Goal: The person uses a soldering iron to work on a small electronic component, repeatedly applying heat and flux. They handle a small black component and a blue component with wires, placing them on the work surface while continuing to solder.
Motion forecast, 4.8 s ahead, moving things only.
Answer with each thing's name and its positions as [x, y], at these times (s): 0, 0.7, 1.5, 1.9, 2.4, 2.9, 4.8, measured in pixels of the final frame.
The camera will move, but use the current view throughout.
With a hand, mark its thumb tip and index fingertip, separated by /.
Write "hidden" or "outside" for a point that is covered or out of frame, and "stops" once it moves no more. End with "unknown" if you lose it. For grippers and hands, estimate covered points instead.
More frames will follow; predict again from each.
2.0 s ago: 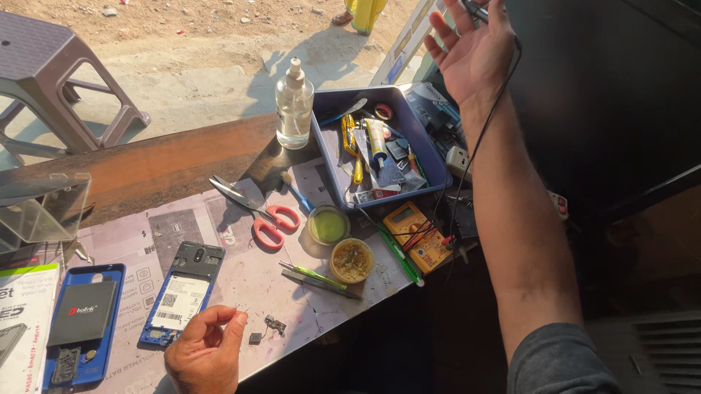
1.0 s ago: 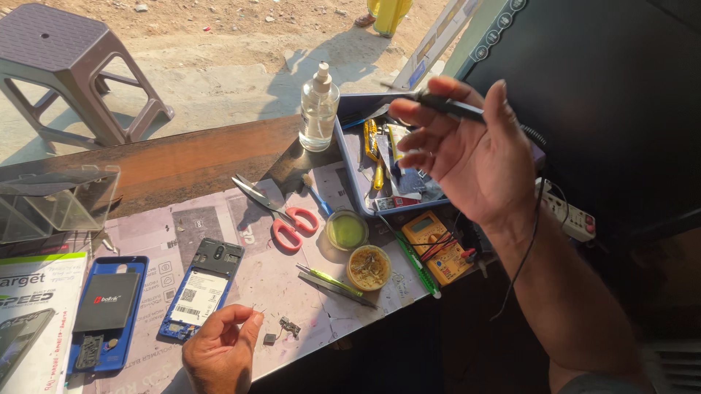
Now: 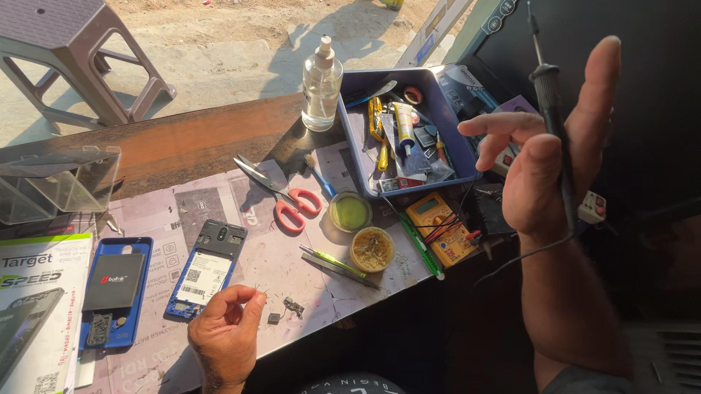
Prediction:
black soldering iron: [549, 101] [458, 235] [459, 225] [460, 226] [460, 228] [458, 228] [552, 235]
left hand: [259, 299]/[251, 294] [254, 301]/[246, 293] [255, 297]/[247, 289] [254, 296]/[246, 287] [254, 295]/[244, 289] [254, 295]/[245, 288] [218, 311]/[211, 314]
right hand: [545, 148]/[588, 51] [456, 272]/[442, 234] [454, 247]/[444, 220] [451, 251]/[443, 223] [450, 253]/[441, 226] [449, 253]/[440, 226] [554, 230]/[556, 231]

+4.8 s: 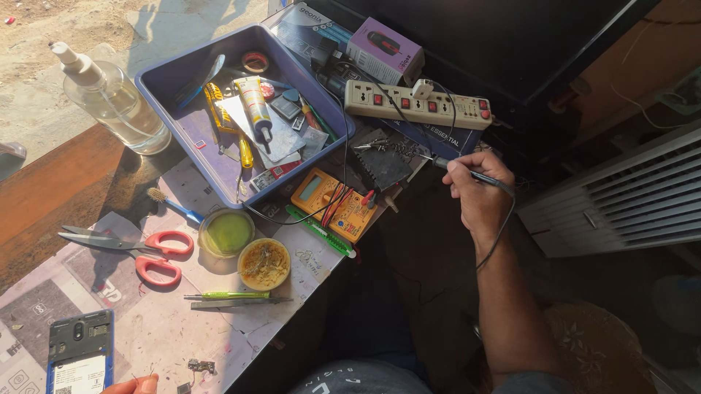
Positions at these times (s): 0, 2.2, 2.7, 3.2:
right hand: [452, 161]/[454, 160] outside [197, 14]/outside [222, 141]/[213, 127]

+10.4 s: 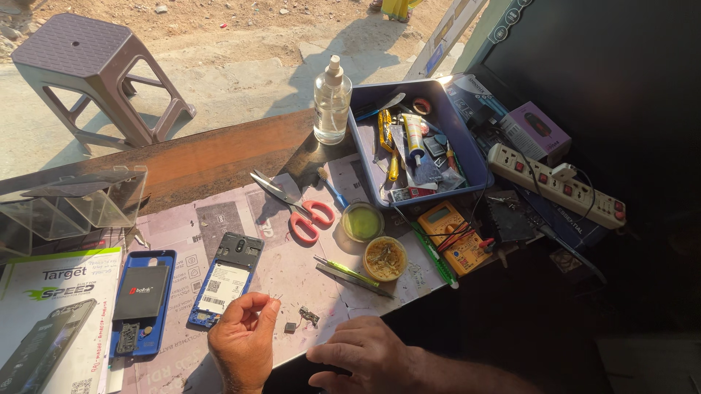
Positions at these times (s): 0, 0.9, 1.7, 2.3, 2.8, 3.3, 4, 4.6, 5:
black soldering iron: [551, 234] [551, 234] [551, 234] [551, 234] [551, 234] [551, 234] [492, 262] [421, 295] [354, 313]
right hand: [313, 384]/[315, 353] [315, 362]/[317, 348] [315, 363]/[316, 347] [315, 362]/[316, 347] [344, 377]/[344, 348] [567, 237]/[583, 230] [554, 270]/[562, 256] [457, 325]/[441, 304] [380, 329]/[366, 306]

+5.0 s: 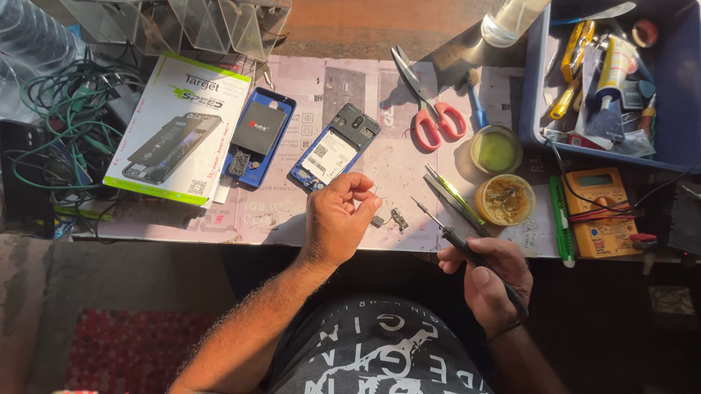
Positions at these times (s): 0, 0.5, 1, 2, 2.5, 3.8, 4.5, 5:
black soldering iron: [460, 244] [431, 238] [426, 239] stops
thin short wire: [377, 190] [381, 199] stops
left hand: [375, 201]/[369, 189] [379, 205]/[376, 199] [381, 209]/[379, 204] [382, 211]/[380, 205] [381, 212]/[380, 207] [377, 208]/[375, 202] stops
right hand: [481, 272]/[475, 242] [435, 253]/[439, 239] [427, 251]/[429, 240] [425, 250]/[427, 242] [425, 250]/[427, 242] [430, 258]/[434, 244] [427, 257]/[429, 244] [426, 257]/[428, 244]

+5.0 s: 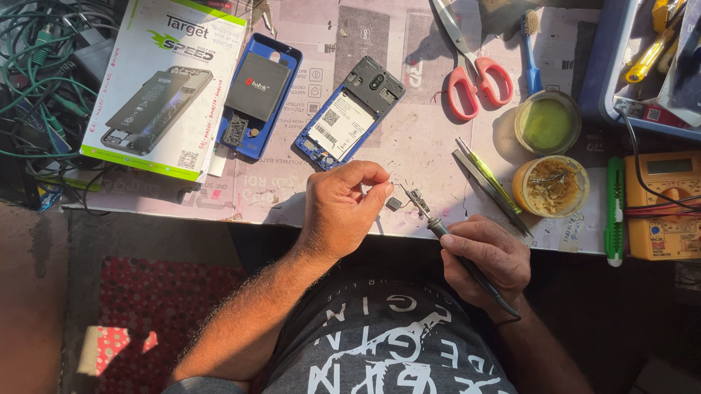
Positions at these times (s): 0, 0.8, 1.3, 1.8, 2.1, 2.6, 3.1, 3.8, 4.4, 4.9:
black soldering iron: [442, 233] [443, 233] [443, 234] [442, 235] [437, 226] [444, 238] [462, 236] [444, 235] stops
right hand: [444, 247]/[447, 236] [444, 247]/[448, 235] [443, 247]/[448, 237] [443, 247]/[447, 237] [437, 237]/[441, 224] [445, 248]/[449, 237] [482, 263]/[471, 227] [440, 244]/[446, 235] stops

